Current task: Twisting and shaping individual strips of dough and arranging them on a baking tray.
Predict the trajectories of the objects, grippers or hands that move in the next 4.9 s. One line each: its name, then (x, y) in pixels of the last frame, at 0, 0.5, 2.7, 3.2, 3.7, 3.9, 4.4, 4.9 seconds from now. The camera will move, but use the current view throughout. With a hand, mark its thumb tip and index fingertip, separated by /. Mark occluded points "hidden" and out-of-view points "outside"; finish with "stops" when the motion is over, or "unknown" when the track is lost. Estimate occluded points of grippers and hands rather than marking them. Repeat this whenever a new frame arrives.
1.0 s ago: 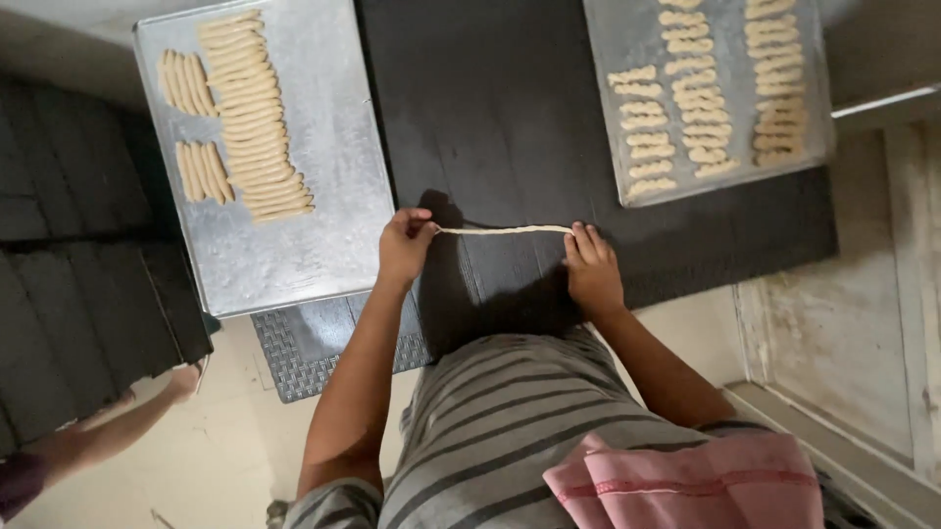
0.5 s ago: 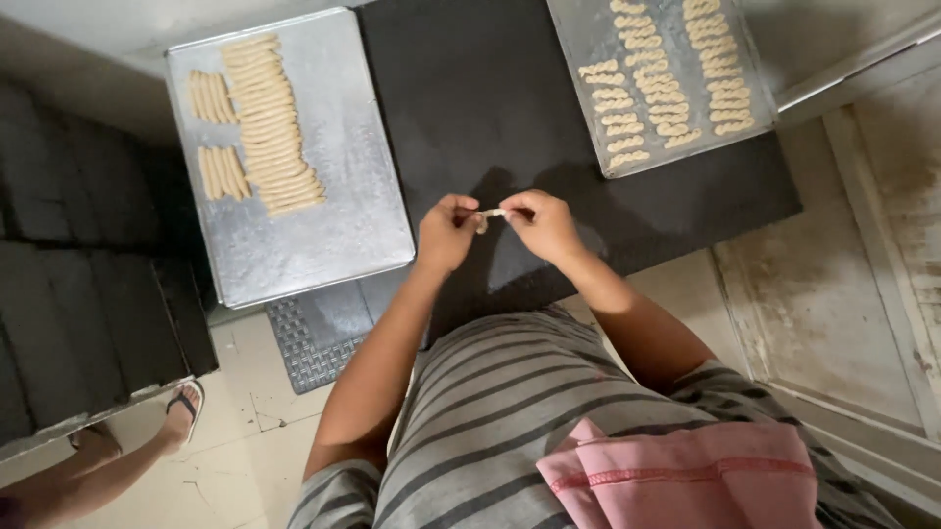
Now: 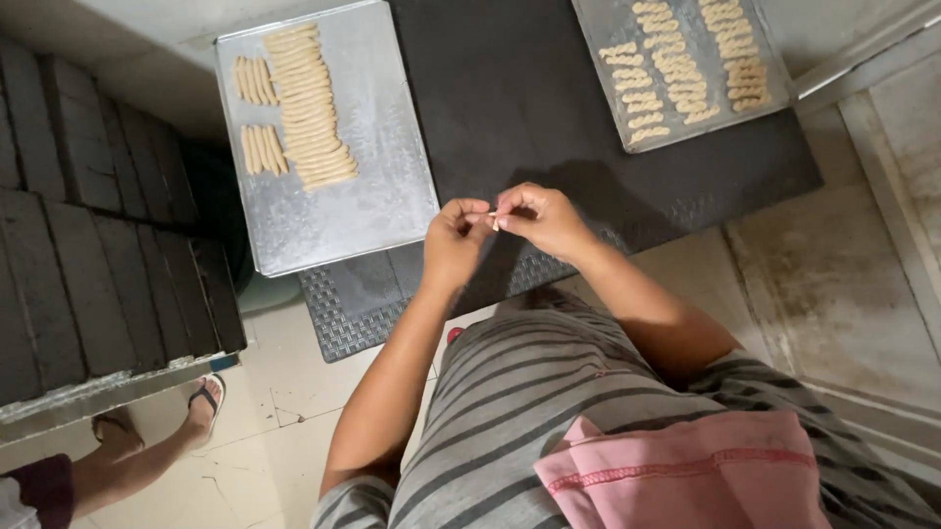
pale dough strip: (496, 220) (580, 163) (618, 42) stops
pale dough strip: (332, 181) (332, 181) (332, 181) (332, 181) (332, 181) (332, 181) (335, 182) (388, 162)
left hand: (491, 222)/(486, 209) (570, 157)/(558, 146) unknown
right hand: (499, 222)/(500, 211) (569, 153)/(569, 144) (616, 88)/(601, 60) (625, 43)/(601, 25) (631, 64)/(611, 24) (637, 70)/(621, 29) (507, 167)/(492, 136) (432, 166)/(417, 159)

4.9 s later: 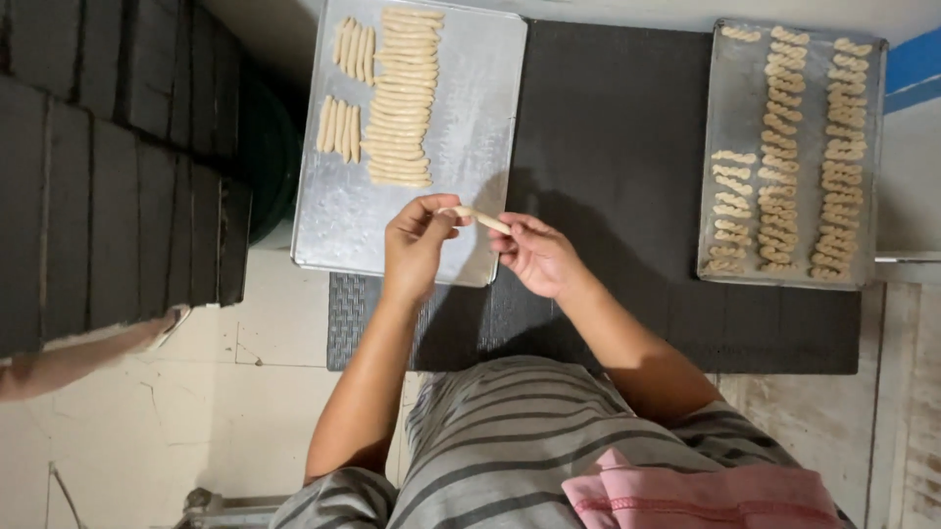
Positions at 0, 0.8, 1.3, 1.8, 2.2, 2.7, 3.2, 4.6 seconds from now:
pale dough strip: (476, 216) (601, 268) (608, 294) (599, 257) (567, 251) (576, 266) (584, 308) (576, 266)
left hand: (454, 214)/(457, 200) (593, 300)/(577, 243) (585, 274)/(567, 258) (489, 243)/(489, 234) (505, 265)/(493, 246) (526, 271)/(514, 256) (529, 283)/(527, 268) (526, 248)/(528, 237)
right hand: (515, 230)/(502, 216) (609, 267)/(604, 258) (635, 299)/(628, 295) (695, 270)/(700, 259) (646, 241)/(644, 238) (621, 238)/(650, 199) (648, 336)/(644, 325) (623, 305)/(620, 290)

